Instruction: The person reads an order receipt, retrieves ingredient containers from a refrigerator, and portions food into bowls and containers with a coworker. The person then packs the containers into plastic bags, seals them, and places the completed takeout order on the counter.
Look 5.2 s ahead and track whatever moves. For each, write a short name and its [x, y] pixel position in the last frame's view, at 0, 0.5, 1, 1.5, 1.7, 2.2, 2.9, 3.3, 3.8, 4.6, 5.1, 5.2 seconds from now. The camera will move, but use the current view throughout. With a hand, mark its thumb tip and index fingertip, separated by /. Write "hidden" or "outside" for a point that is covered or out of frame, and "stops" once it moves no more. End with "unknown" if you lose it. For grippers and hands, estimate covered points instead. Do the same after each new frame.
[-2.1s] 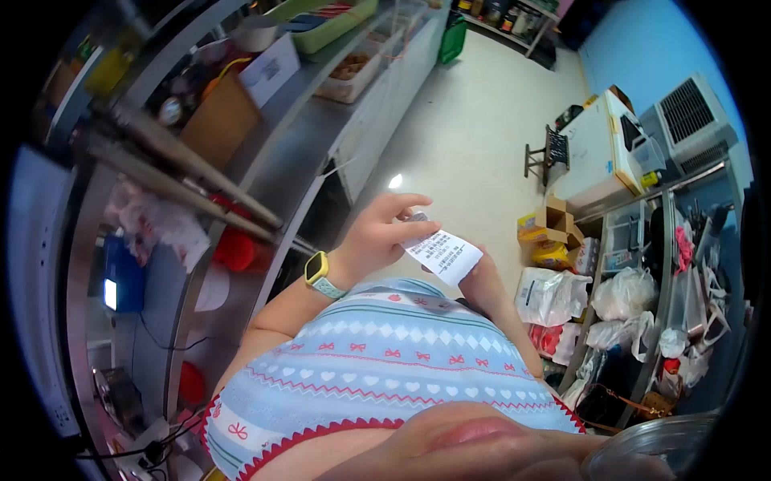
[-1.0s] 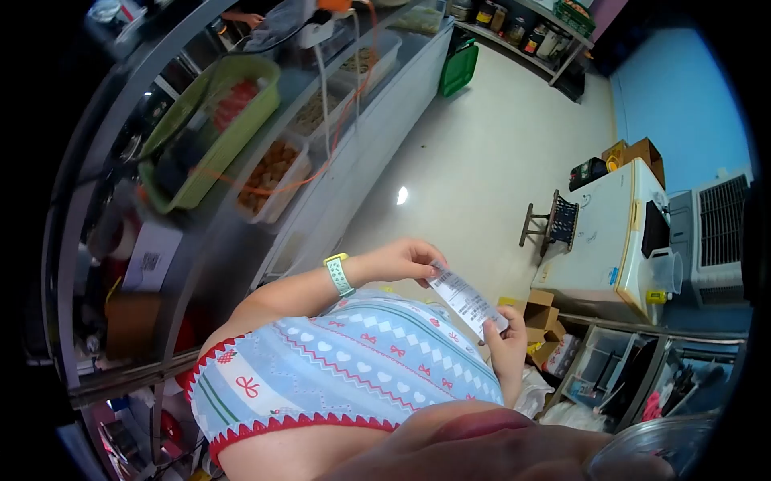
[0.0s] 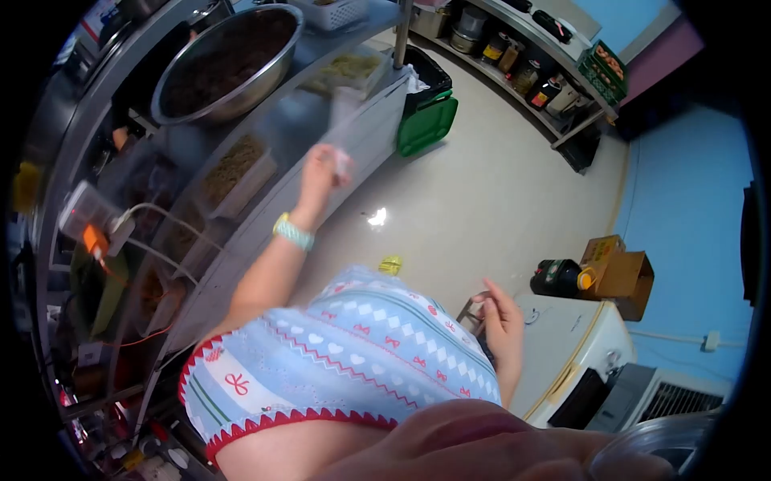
printed paper receipt: [342, 126] [398, 82] [544, 83] [551, 40] [538, 24] outside outside outside outside outside [270, 29] [265, 34]
left hand: [337, 156]/[337, 152] [411, 90]/[408, 90] [535, 82]/[532, 81] [551, 38]/[547, 40] [534, 20]/[530, 22] outside outside outside outside outside [270, 27]/[270, 29] [267, 30]/[267, 32]
right hand: [486, 306]/[478, 289] [592, 215]/[587, 207] [586, 77]/[582, 68] [554, 42]/[552, 45] [546, 26]/[546, 29] outside outside outside outside outside/[263, 2] [220, 70]/[209, 75] [216, 78]/[205, 84]

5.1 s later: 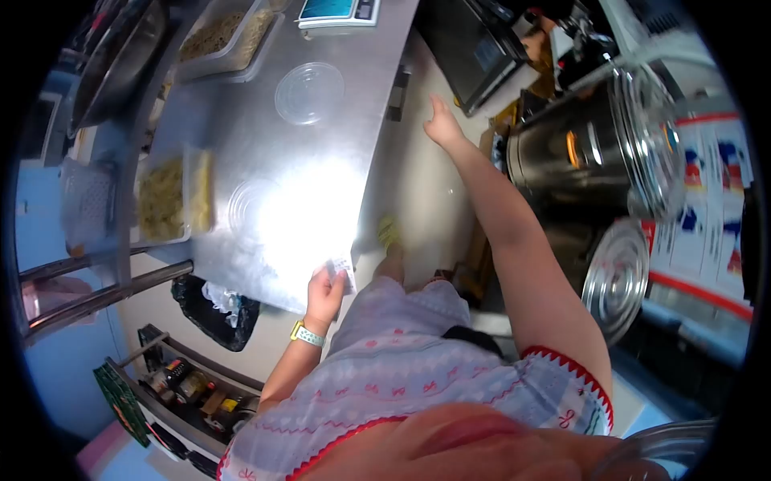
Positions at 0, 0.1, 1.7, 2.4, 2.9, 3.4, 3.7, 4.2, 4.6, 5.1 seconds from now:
printed paper receipt: [339, 267] [349, 249] [430, 220] [417, 218] [414, 218] [417, 216] [418, 217] [418, 218] [427, 217] [450, 245]
stainless steel refrigerator door: [381, 156] [381, 156] [440, 257] [428, 254] [451, 247] [452, 245] [455, 247] [454, 243] [443, 246] [418, 250]
clear container of pale green vegetables: hidden hidden [369, 141] [369, 141] [356, 137] [355, 131] [372, 130] [404, 124] [423, 123] [437, 134]
left hand: [342, 272]/[346, 268] [349, 262]/[353, 260] [432, 219]/[435, 217] [424, 215]/[428, 219] [422, 214]/[427, 217] [423, 210]/[427, 218] [424, 213]/[428, 218] [422, 216]/[428, 223] [421, 218]/[426, 220] [432, 245]/[440, 238]
right hand: [427, 120]/[432, 92] [419, 103]/[425, 77] [430, 153]/[431, 158] [378, 167]/[379, 170] [350, 140]/[351, 142] [346, 132]/[349, 134] [371, 136]/[371, 143] [407, 150]/[410, 156] [449, 157]/[447, 156] [519, 166]/[513, 162]

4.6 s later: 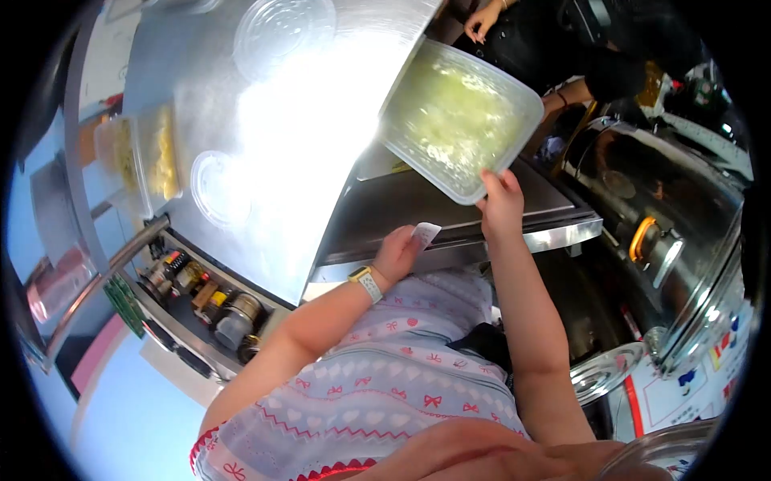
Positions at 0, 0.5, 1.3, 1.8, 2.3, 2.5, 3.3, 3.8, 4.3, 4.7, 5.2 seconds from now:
printed paper receipt: [424, 234] [433, 289] [433, 290] [434, 291] [441, 290] [436, 284] hidden hidden hidden hidden [416, 233]
stainless steel refrigerator door: [452, 222] [401, 232] [371, 247] [467, 218] [474, 201] [463, 202] [441, 195] [444, 194] [435, 190] [430, 190] [439, 186]
clear container of pale green vegetables: [458, 118] [443, 219] [308, 201] [256, 130] [261, 135] stops
clear container of dark leafy greens: hidden hidden hidden hidden hidden hidden hidden [326, 138] [329, 133] [336, 130] [352, 132]
plastic container with white lid: hidden hidden hidden hidden hidden hidden hidden hidden [291, 115] [297, 118] [314, 123]
left hand: [415, 237]/[422, 237] [414, 278]/[425, 275] [419, 275]/[434, 262] [424, 277]/[434, 268] [430, 277]/[432, 271] [429, 277]/[431, 270] [424, 269]/[432, 266] [434, 251]/[444, 249] [433, 250]/[441, 250] [431, 258]/[443, 254] [422, 233]/[429, 222]
right hand: [483, 171]/[482, 165] [552, 300]/[551, 281] [455, 298]/[458, 262] [378, 159]/[357, 180] [341, 141]/[338, 131] [321, 140]/[318, 133] [315, 127]/[317, 126] [339, 139]/[348, 139] [352, 132]/[369, 118] [357, 130]/[379, 104] [376, 134]/[392, 104]

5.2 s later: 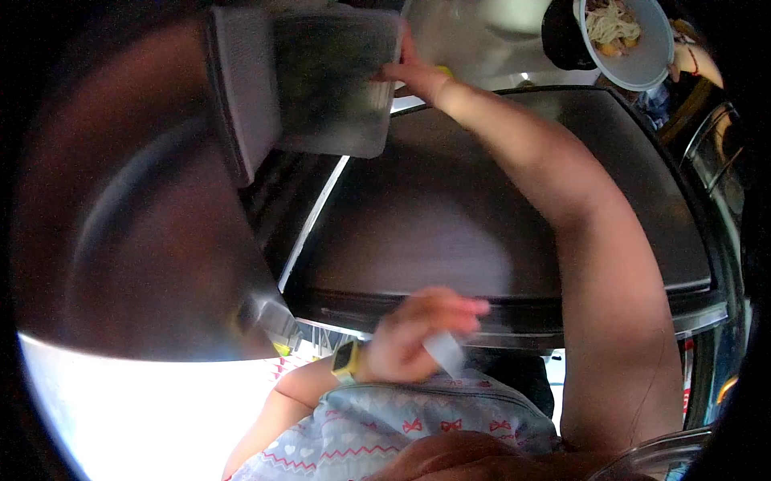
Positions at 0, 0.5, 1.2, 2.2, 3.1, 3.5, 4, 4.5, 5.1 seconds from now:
printed paper receipt: [445, 352] [326, 203] hidden hidden hidden [372, 182] [385, 266] [392, 381] [274, 455]
clear container of dark leafy greens: [328, 82] [377, 81] [386, 78] [427, 81] [552, 120] [532, 158] [455, 204] [491, 347] [307, 459]
plastic container with white lid: [243, 94] [282, 91] [323, 111] [351, 118] [434, 145] [582, 195] [626, 479] hidden outside
left hand: [458, 348]/[474, 327] [340, 219]/[346, 188] [276, 155]/[251, 153] [288, 158]/[275, 156] [343, 157]/[334, 147] [361, 162]/[382, 153] [396, 279]/[409, 260] [389, 398]/[403, 374] [271, 461]/[288, 455]
right hand: [371, 79]/[398, 19] [431, 70]/[432, 29] [428, 60]/[428, 14] [444, 72]/[439, 21] [596, 132]/[581, 49] [671, 147]/[653, 61] [743, 223]/[728, 139] unknown

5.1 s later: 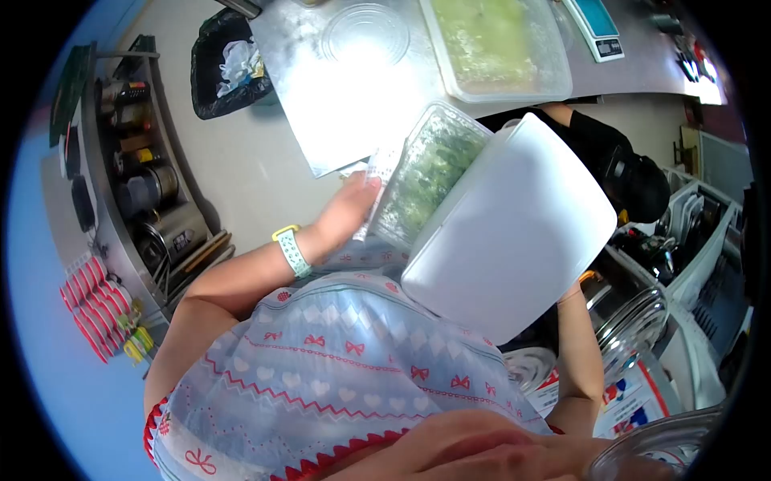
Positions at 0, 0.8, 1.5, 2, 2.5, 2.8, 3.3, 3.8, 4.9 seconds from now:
printed paper receipt: [376, 180] [237, 38] [261, 22] outside outside outside outside [149, 60] [262, 235]
clear container of dark leafy greens: [434, 178] [392, 174] [383, 169] [382, 183] [404, 52] [395, 51] [380, 109] [385, 109] hidden
plastic container with white lid: [512, 228] [372, 111] [368, 103] [353, 110] [357, 112] [357, 113] [355, 106] [357, 30] [330, 30]
left hand: [377, 179]/[383, 189] [242, 39]/[256, 44] [261, 23]/[280, 22] outside outside outside outside [147, 63]/[160, 42] [234, 229]/[314, 219]
right hand: [560, 236]/[548, 226] [405, 198]/[418, 172] [377, 192]/[384, 186] [370, 206]/[382, 198] [374, 207]/[382, 196] [371, 207]/[378, 196] [371, 200]/[379, 191] [381, 132]/[386, 138] [274, 276]/[268, 255]

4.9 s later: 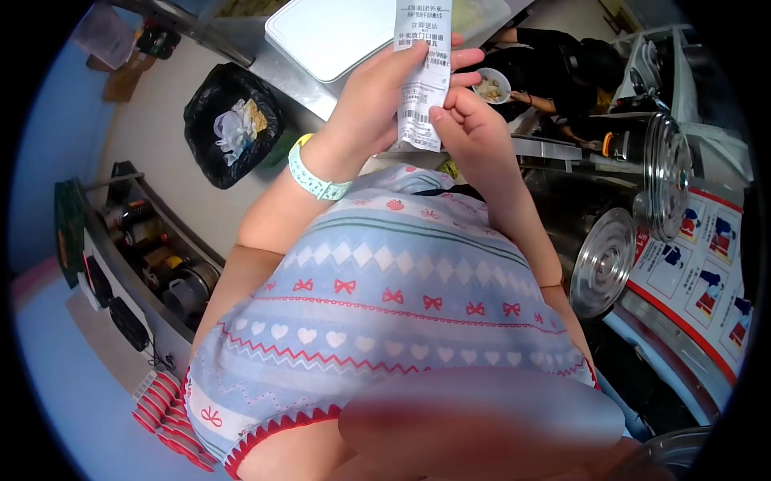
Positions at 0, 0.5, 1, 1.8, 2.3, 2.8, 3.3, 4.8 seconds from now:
printed paper receipt: [422, 72] [421, 73] [433, 83] [348, 74] [484, 44] [524, 33] outside [519, 20]
stainless steel refrigerator door: hidden hidden hidden hidden hidden [552, 6] outside [575, 40]
left hand: [419, 46]/[455, 40] [379, 17]/[446, 17] [393, 19]/[467, 37] [352, 52]/[361, 45] [492, 31]/[488, 30] [529, 26]/[522, 26] outside [524, 18]/[516, 16]
right hand: [432, 118]/[418, 111] [438, 112]/[408, 105] [448, 120]/[418, 114] [513, 150]/[509, 154] [521, 98]/[513, 96] [546, 39]/[543, 38] [533, 10]/[535, 7] [580, 61]/[581, 60]

